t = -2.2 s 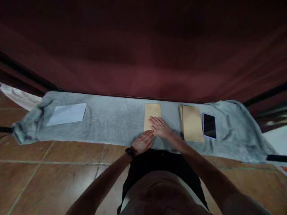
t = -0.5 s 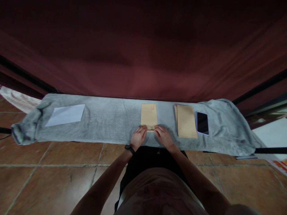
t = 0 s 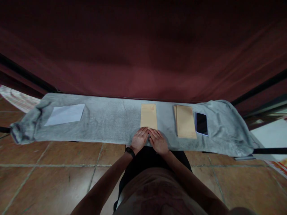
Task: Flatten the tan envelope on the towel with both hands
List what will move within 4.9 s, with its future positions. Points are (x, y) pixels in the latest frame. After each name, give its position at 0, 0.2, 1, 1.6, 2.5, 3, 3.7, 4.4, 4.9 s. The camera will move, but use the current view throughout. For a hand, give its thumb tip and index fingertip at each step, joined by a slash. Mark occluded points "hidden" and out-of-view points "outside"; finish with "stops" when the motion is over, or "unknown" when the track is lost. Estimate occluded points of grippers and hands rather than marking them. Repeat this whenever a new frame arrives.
left hand: (147, 136)/(150, 130) (149, 140)/(150, 131) (154, 133)/(155, 125) (157, 114)/(158, 107) (151, 141)/(151, 131) (151, 142)/(150, 131) (152, 143)/(152, 132) (151, 142)/(151, 132) (149, 139)/(150, 129)
right hand: (150, 139)/(148, 131) (151, 139)/(149, 131) (154, 139)/(153, 131) (154, 138)/(153, 130) (154, 138)/(153, 130) (151, 136)/(150, 129) (150, 116)/(151, 110) (152, 133)/(152, 125) (152, 140)/(152, 132)

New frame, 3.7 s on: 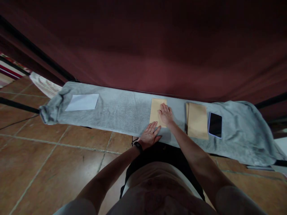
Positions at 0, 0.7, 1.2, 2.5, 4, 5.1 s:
tan envelope: (158, 112) (158, 112) (158, 112) (158, 112) (161, 107) (165, 117)
left hand: (160, 137)/(161, 127) (158, 136)/(160, 127) (157, 134)/(159, 124) (165, 122)/(166, 115) (164, 123)/(162, 115) (157, 127)/(156, 122)
right hand: (160, 111)/(161, 105) (160, 128)/(161, 121) (160, 135)/(161, 127) (160, 135)/(161, 127) (164, 125)/(162, 124) (165, 138)/(163, 130)

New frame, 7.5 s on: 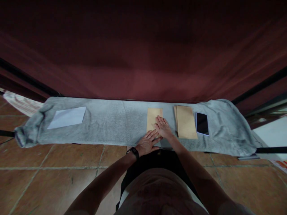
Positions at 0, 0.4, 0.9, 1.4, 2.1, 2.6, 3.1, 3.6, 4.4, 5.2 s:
left hand: (159, 149)/(162, 139) (159, 149)/(159, 140) (157, 150)/(159, 137) (155, 146)/(155, 135) (165, 122)/(164, 114) (162, 130)/(163, 123) (159, 135)/(161, 127) (154, 136)/(154, 128) (150, 139)/(149, 131) (158, 145)/(161, 137)
right hand: (156, 126)/(156, 119) (158, 138)/(159, 129) (159, 145)/(159, 135) (160, 146)/(159, 137) (160, 145)/(159, 137) (160, 145)/(159, 137) (161, 145)/(159, 138) (162, 145)/(161, 136) (161, 144)/(162, 135) (157, 125)/(156, 119)

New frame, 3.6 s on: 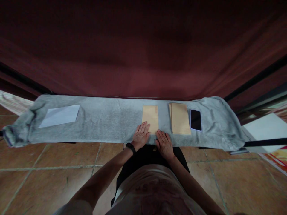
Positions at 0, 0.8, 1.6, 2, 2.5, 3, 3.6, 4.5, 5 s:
left hand: (149, 133)/(149, 125) (145, 136)/(144, 128) (153, 141)/(156, 133) (152, 138)/(154, 132) (153, 133)/(155, 131) (144, 126)/(142, 131) (153, 135)/(154, 134) (159, 123)/(161, 118) (155, 129)/(159, 124)
right hand: (157, 141)/(156, 133) (156, 140)/(157, 132) (152, 123)/(152, 116) (154, 117)/(155, 111) (163, 127)/(160, 122) (159, 130)/(156, 122) (149, 143)/(148, 135) stops

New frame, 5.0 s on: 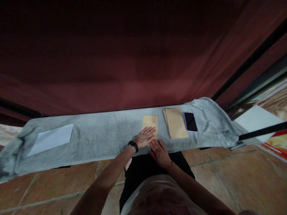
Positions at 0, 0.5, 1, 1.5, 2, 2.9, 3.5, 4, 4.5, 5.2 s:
left hand: (153, 138)/(156, 131) (149, 150)/(151, 141) (147, 151)/(149, 141) (144, 146)/(143, 137) (153, 139)/(149, 132) (149, 143)/(147, 134) (157, 147)/(160, 141) (157, 150)/(161, 144) (153, 152)/(158, 145) (157, 146)/(157, 137)
right hand: (150, 152)/(149, 143) (153, 152)/(152, 141) (149, 157)/(149, 146) (153, 152)/(152, 145) (157, 143)/(154, 136) (158, 141)/(155, 136) (153, 123)/(154, 117) (155, 131)/(156, 124) (159, 149)/(159, 139) (161, 152)/(161, 142)

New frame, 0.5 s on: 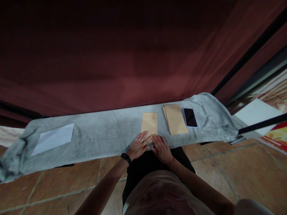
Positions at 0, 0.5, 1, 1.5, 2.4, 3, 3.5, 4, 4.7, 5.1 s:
left hand: (149, 147)/(151, 137) (147, 148)/(149, 138) (145, 142)/(143, 134) (152, 136)/(148, 129) (149, 140)/(147, 131) (157, 144)/(160, 138) (157, 146)/(161, 140) (153, 148)/(158, 141) (157, 142)/(156, 134) (155, 142)/(153, 133)
right hand: (153, 148)/(152, 138) (150, 153)/(149, 142) (153, 148)/(152, 141) (156, 140)/(153, 133) (158, 137)/(154, 132) (152, 120)/(154, 114) (155, 128)/(156, 121) (159, 145)/(159, 135) (161, 148)/(161, 138) (161, 148)/(161, 138)

